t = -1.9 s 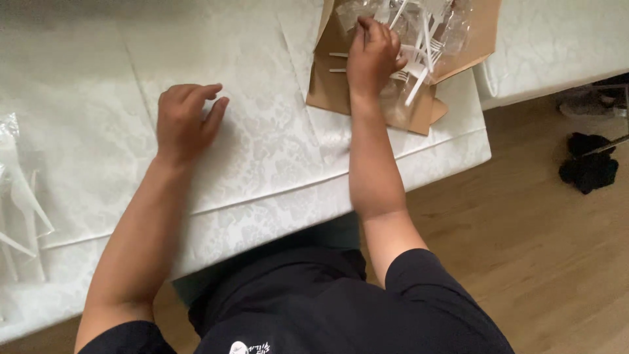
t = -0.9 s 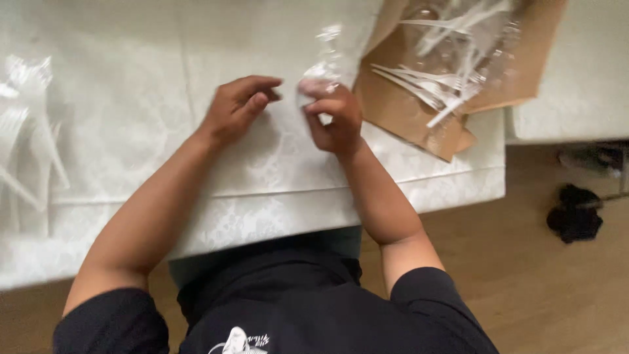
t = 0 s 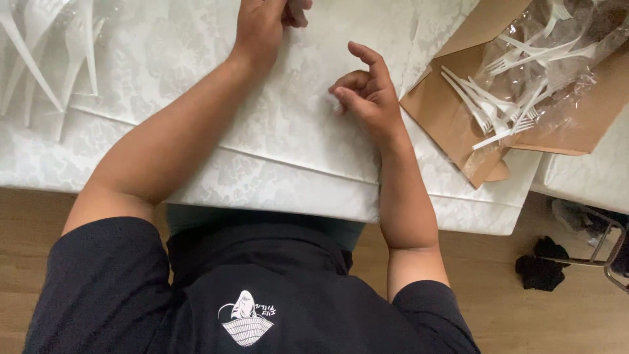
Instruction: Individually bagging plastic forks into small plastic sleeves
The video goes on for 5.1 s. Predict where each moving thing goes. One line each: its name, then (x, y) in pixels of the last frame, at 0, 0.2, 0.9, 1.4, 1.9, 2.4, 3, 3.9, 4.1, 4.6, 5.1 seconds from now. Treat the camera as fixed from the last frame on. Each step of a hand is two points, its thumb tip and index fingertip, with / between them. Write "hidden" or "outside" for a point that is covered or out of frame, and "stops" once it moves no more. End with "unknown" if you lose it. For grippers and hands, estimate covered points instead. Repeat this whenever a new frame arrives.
clear plastic sleeve: (314, 64) (288, 25) (351, 55) (341, 76) (318, 52) (312, 54) (367, 56) (307, 42) (304, 34) (356, 50) (329, 38)
left hand: outside/(303, 9) outside/(293, 13) (353, 72)/(345, 21) (352, 60)/(360, 54) outside outside/(318, 3) outside outside outside outside/(336, 21) (327, 25)/(342, 23)
right hand: (340, 87)/(349, 54) (394, 56)/(412, 41) (346, 87)/(342, 82) (339, 87)/(333, 88) (330, 100)/(333, 114) (330, 102)/(336, 119) (373, 79)/(381, 94) (332, 86)/(345, 110) (335, 91)/(347, 109) (374, 73)/(377, 93) (341, 79)/(356, 68)

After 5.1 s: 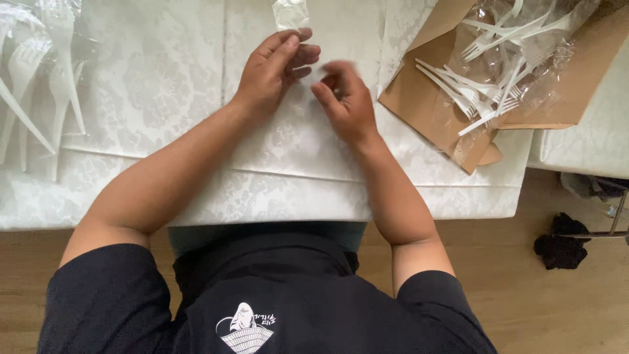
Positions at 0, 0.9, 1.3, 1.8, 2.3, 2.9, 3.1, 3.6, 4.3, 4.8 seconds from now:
clear plastic sleeve: (297, 49) (272, 95) (271, 94) (271, 100) (291, 107) (301, 101) (300, 101) (303, 101) (278, 96) (310, 78)
white plastic fork: (454, 87) (454, 87) (463, 85) (487, 22) (308, 49) (398, 40) (368, 46) (341, 62) (277, 99) (310, 79)
left hand: (293, 38)/(307, 33) (259, 6)/(277, 8) (268, 8)/(281, 9) (284, 18)/(289, 19) (319, 64)/(321, 69) (319, 66)/(320, 64) (321, 71)/(324, 67) (324, 81)/(328, 81) (294, 37)/(313, 40) (295, 51)/(304, 23)
right hand: (312, 87)/(327, 74) (423, 87)/(419, 74) (427, 84)/(427, 78) (497, 49)/(507, 59) (313, 69)/(324, 45) (382, 48)/(391, 45) (365, 49)/(374, 50) (388, 46)/(402, 35) (342, 55)/(343, 51) (341, 58)/(344, 58)

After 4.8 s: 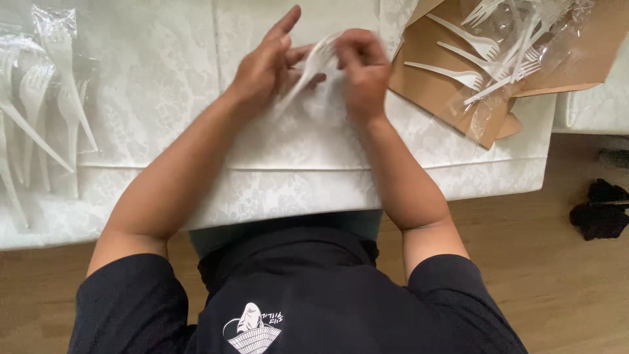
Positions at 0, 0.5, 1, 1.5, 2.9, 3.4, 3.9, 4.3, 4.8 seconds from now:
clear plastic sleeve: (308, 71) (295, 20) (285, 24) (259, 42) (306, 72) (304, 86) (305, 102) (303, 96) (306, 106)
white plastic fork: (308, 72) (292, 21) (285, 24) (256, 42) (307, 75) (303, 95) (304, 110) (303, 102) (307, 109)
left hand: (289, 45)/(297, 14) (283, 25)/(300, 15) (289, 33)/(306, 33) (302, 46)/(319, 56) (305, 51)/(298, 46) (305, 52)/(302, 56) (312, 62)/(304, 71) (297, 42)/(299, 65) (309, 58)/(307, 66)
right hand: (338, 45)/(340, 46) (356, 33)/(372, 27) (340, 46)/(349, 28) (321, 58)/(322, 46) (307, 75)/(317, 41) (311, 66)/(316, 47) (324, 56)/(329, 33) (327, 58)/(320, 53) (318, 53)/(317, 54)

